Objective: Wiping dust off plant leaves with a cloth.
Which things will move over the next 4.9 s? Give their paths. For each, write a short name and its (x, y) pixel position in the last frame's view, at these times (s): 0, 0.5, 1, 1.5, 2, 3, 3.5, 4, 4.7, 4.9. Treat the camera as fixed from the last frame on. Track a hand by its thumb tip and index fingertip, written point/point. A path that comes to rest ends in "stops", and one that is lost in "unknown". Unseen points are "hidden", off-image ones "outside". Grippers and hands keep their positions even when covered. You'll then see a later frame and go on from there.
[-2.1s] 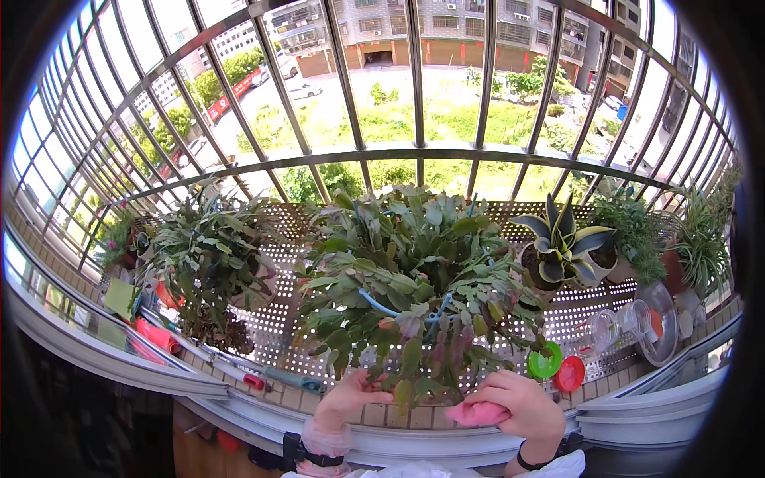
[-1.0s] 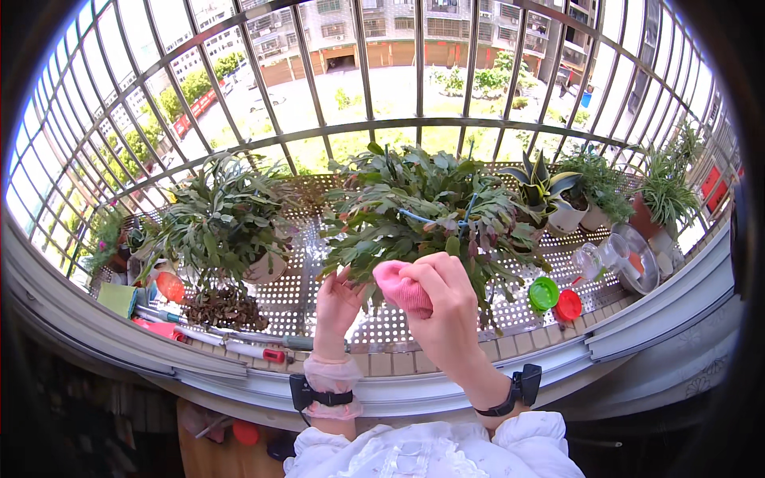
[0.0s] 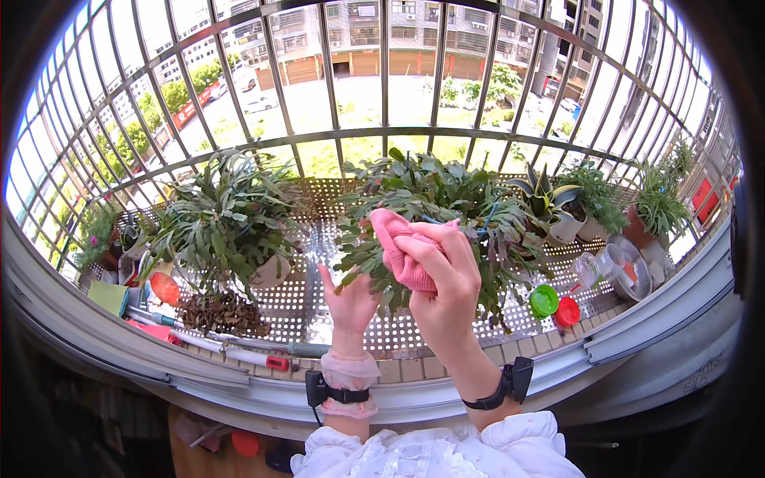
pink cloth: (404, 251) (398, 251) (358, 281) (391, 259) (361, 290) (399, 246) (404, 257) (388, 284) (395, 269) (377, 281)
left hand: (321, 263)/(366, 248) (317, 258)/(371, 239) (315, 260)/(354, 244) (326, 244)/(366, 230) (314, 280)/(343, 262) (331, 262)/(359, 249) (332, 270)/(357, 252) (331, 268)/(359, 250) (320, 259)/(362, 240) (319, 264)/(353, 245)
right hand: (405, 266)/(396, 244) (376, 255)/(377, 232) (359, 290)/(349, 269) (367, 263)/(365, 237) (348, 314)/(329, 293) (394, 268)/(381, 238) (401, 255)/(406, 224) (364, 284)/(359, 259) (374, 270)/(377, 241) (353, 284)/(349, 259)

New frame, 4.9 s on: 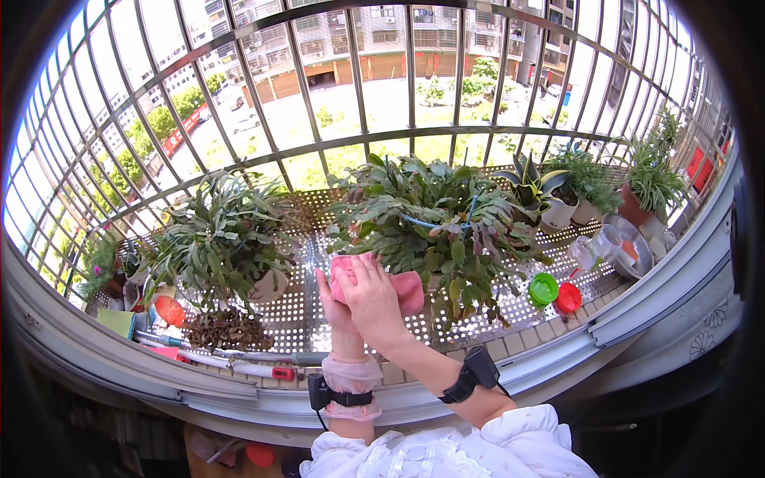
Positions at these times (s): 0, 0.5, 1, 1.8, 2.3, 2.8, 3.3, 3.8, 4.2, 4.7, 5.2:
pink cloth: (373, 283) (356, 264) (369, 266) (337, 317) (373, 254) (349, 292) (397, 259) (402, 253) (399, 264) (402, 253) (389, 285)
left hand: (316, 272)/(347, 251) (310, 269)/(343, 253) (303, 262)/(351, 247) (302, 272)/(341, 262) (310, 248)/(347, 239) (285, 263)/(324, 243) (329, 273)/(353, 257) (334, 272)/(357, 256) (337, 275)/(356, 260) stops
right hand: (349, 288)/(344, 265) (362, 287)/(343, 262) (353, 267)/(349, 243) (351, 326)/(331, 308) (361, 251)/(355, 229) (330, 299)/(310, 284) (395, 263)/(390, 241) (397, 259)/(388, 241) (396, 265)/(387, 244) (392, 254)/(389, 232) (367, 283)/(358, 265)

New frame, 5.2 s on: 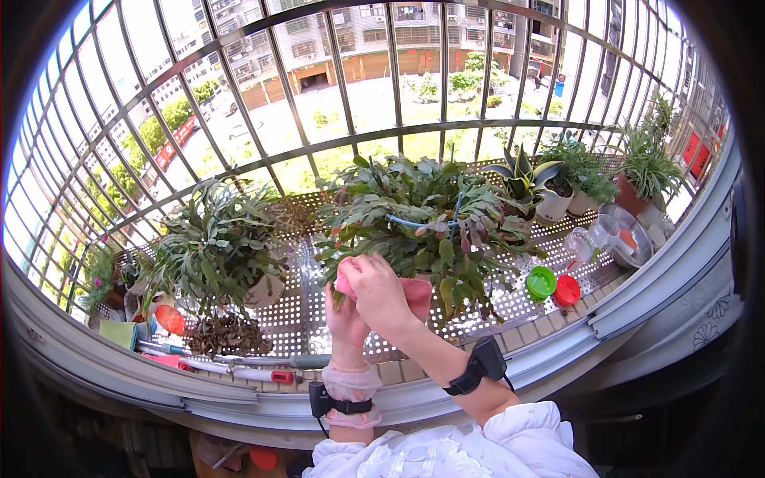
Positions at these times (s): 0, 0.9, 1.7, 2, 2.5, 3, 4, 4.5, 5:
pink cloth: (378, 287) (372, 299) (365, 294) (314, 332) (374, 301) (409, 280) (472, 301) (468, 251) (484, 304)
left hand: (331, 279)/(348, 265) (320, 297)/(343, 282) (307, 292)/(335, 268) (308, 290)/(338, 268) (311, 296)/(351, 279) (339, 293)/(378, 277) (384, 297)/(417, 289) (432, 300)/(445, 290) (427, 305)/(441, 289)
right hand: (355, 285)/(345, 268) (338, 311)/(332, 293) (330, 311)/(322, 289) (324, 333)/(304, 310) (350, 318)/(337, 287) (395, 299)/(381, 267) (485, 302)/(474, 275) (464, 255)/(469, 242) (478, 306)/(474, 295)

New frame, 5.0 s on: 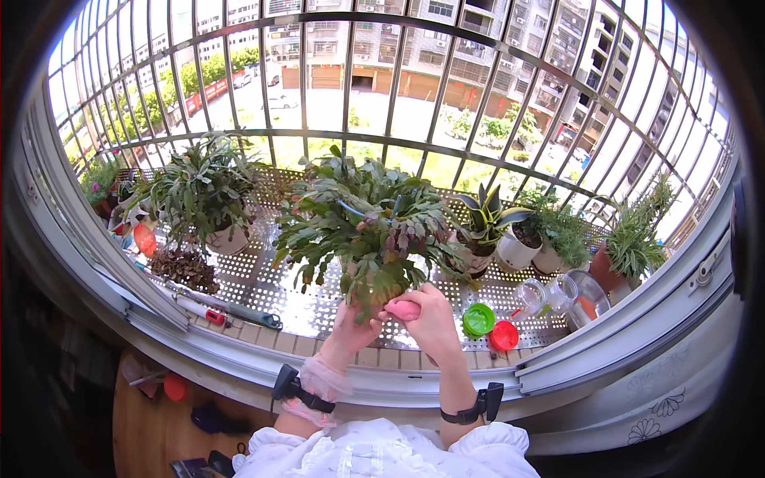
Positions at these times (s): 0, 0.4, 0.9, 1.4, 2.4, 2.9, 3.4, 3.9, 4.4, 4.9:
pink cloth: (404, 310) (401, 274) (445, 302) (457, 276) (410, 282) (442, 305) (395, 307) (481, 290) (384, 219) (421, 214)
left hand: (356, 296)/(375, 288) (351, 291)/(377, 285) (347, 307)/(362, 301) (377, 287)/(397, 279) (379, 286)/(402, 277) (379, 293)/(405, 285) (381, 297)/(400, 288) (318, 280)/(343, 290) (340, 219)/(397, 231) (338, 214)/(398, 230)
right hand: (398, 310)/(397, 299) (403, 284)/(401, 259) (448, 303)/(448, 291) (451, 277)/(461, 260) (413, 288)/(408, 262) (447, 310)/(442, 294) (410, 314)/(399, 292) (477, 285)/(481, 269) (381, 227)/(384, 206) (419, 230)/(423, 198)

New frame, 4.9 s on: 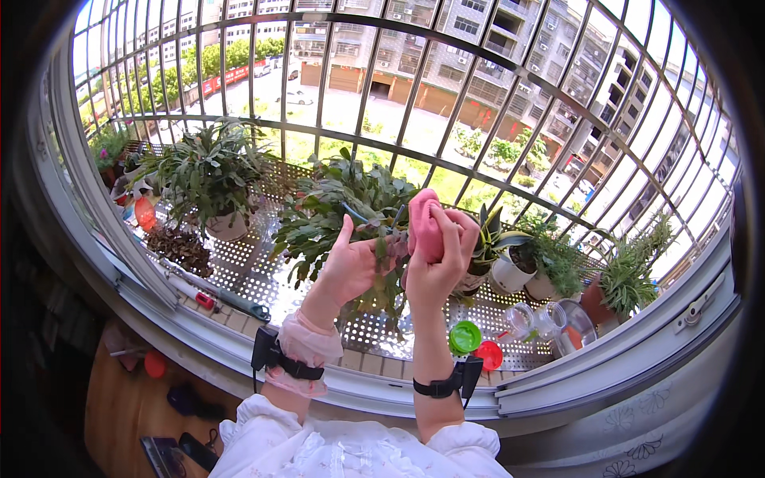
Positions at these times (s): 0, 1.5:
pink cloth: (427, 226) (363, 235)
left hand: (345, 215)/(401, 239) (321, 208)/(377, 221)
right hand: (422, 241)/(430, 210) (366, 255)/(365, 221)

